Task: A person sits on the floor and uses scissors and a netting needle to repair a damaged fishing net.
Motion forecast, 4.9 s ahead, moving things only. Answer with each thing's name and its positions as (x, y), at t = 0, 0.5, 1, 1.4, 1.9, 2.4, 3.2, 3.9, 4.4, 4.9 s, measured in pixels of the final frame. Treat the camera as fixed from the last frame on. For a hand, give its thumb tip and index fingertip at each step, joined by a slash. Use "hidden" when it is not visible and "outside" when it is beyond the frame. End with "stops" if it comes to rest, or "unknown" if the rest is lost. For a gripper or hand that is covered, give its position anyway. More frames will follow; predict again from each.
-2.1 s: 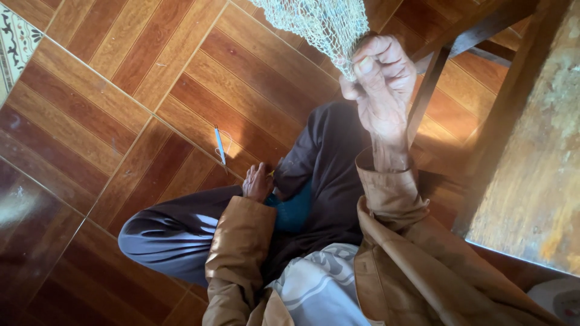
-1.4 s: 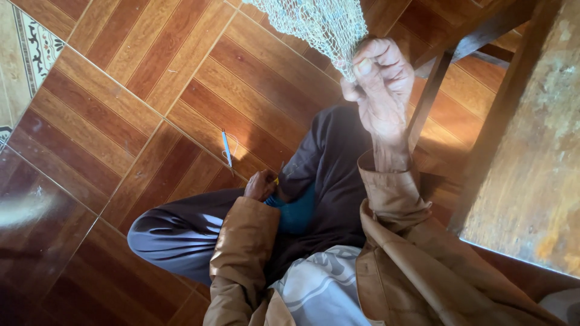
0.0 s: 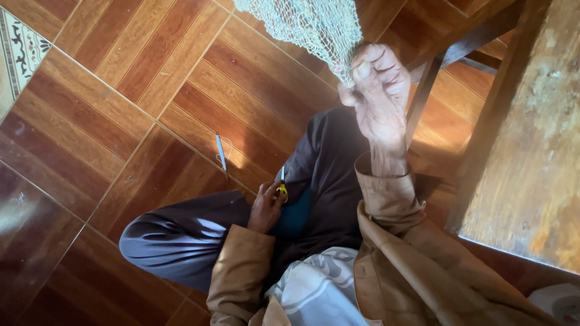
pale fishing net: (315, 25) (319, 27) (310, 21) (294, 14) (296, 24) (298, 25) (305, 30) (303, 30) (293, 33) (299, 34)
yellow-handled scissors: (282, 187) (283, 191) (331, 162) (344, 150) (346, 142) (345, 134) (344, 132) (291, 138) (199, 149) (196, 154)
left hand: (284, 194)/(281, 181) (284, 193)/(284, 183) (341, 178)/(341, 148) (354, 168)/(362, 133) (355, 160)/(361, 125) (354, 155)/(359, 121) (349, 152)/(351, 118) (300, 147)/(301, 127) (197, 153)/(195, 151) (216, 151)/(205, 145)
right hand: (362, 66)/(354, 66) (366, 67)/(359, 66) (370, 75)/(362, 77) (369, 79)/(358, 78) (366, 82)/(358, 82) (364, 86)/(355, 86) (361, 92)/(355, 91) (363, 94)/(356, 90) (352, 77)/(338, 40) (347, 73)/(350, 69)

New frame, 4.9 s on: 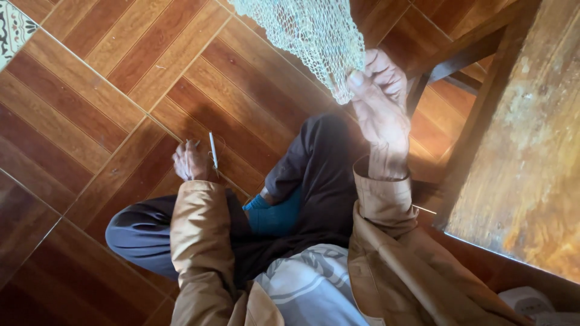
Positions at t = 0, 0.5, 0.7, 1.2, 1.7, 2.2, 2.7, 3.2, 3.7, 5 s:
pale fishing net: (313, 36) (310, 44) (301, 47) (294, 58) (294, 66) (293, 68) (289, 69) (285, 71) stops
left hand: (209, 147)/(198, 140) (281, 71)/(290, 65) (260, 73)/(274, 55) (266, 87)/(259, 57) (283, 91)/(284, 83) (291, 102)/(287, 103) (296, 99)/(302, 107) (297, 102)/(299, 100) (288, 116)/(296, 99) (289, 98)/(294, 104)
right hand: (354, 76)/(357, 72) (352, 80)/(348, 66) (358, 75)/(355, 38) (344, 92)/(338, 69) (338, 99)/(327, 82) (339, 93)/(325, 71) (341, 92)/(329, 59) (335, 94)/(321, 72) (339, 93)/(325, 66) (337, 87)/(324, 68)

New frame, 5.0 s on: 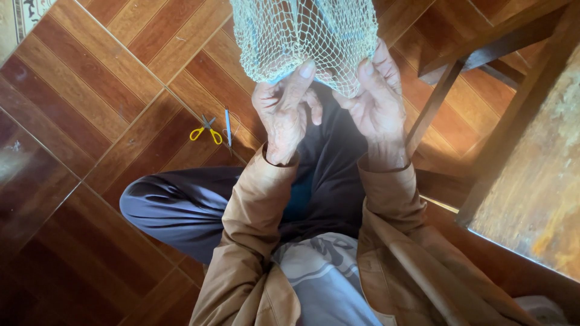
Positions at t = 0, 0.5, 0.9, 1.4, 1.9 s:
right hand: (366, 64)/(353, 42) (361, 67)/(348, 45) (363, 63)/(353, 48) (353, 80)/(351, 56) (351, 72)/(347, 56)

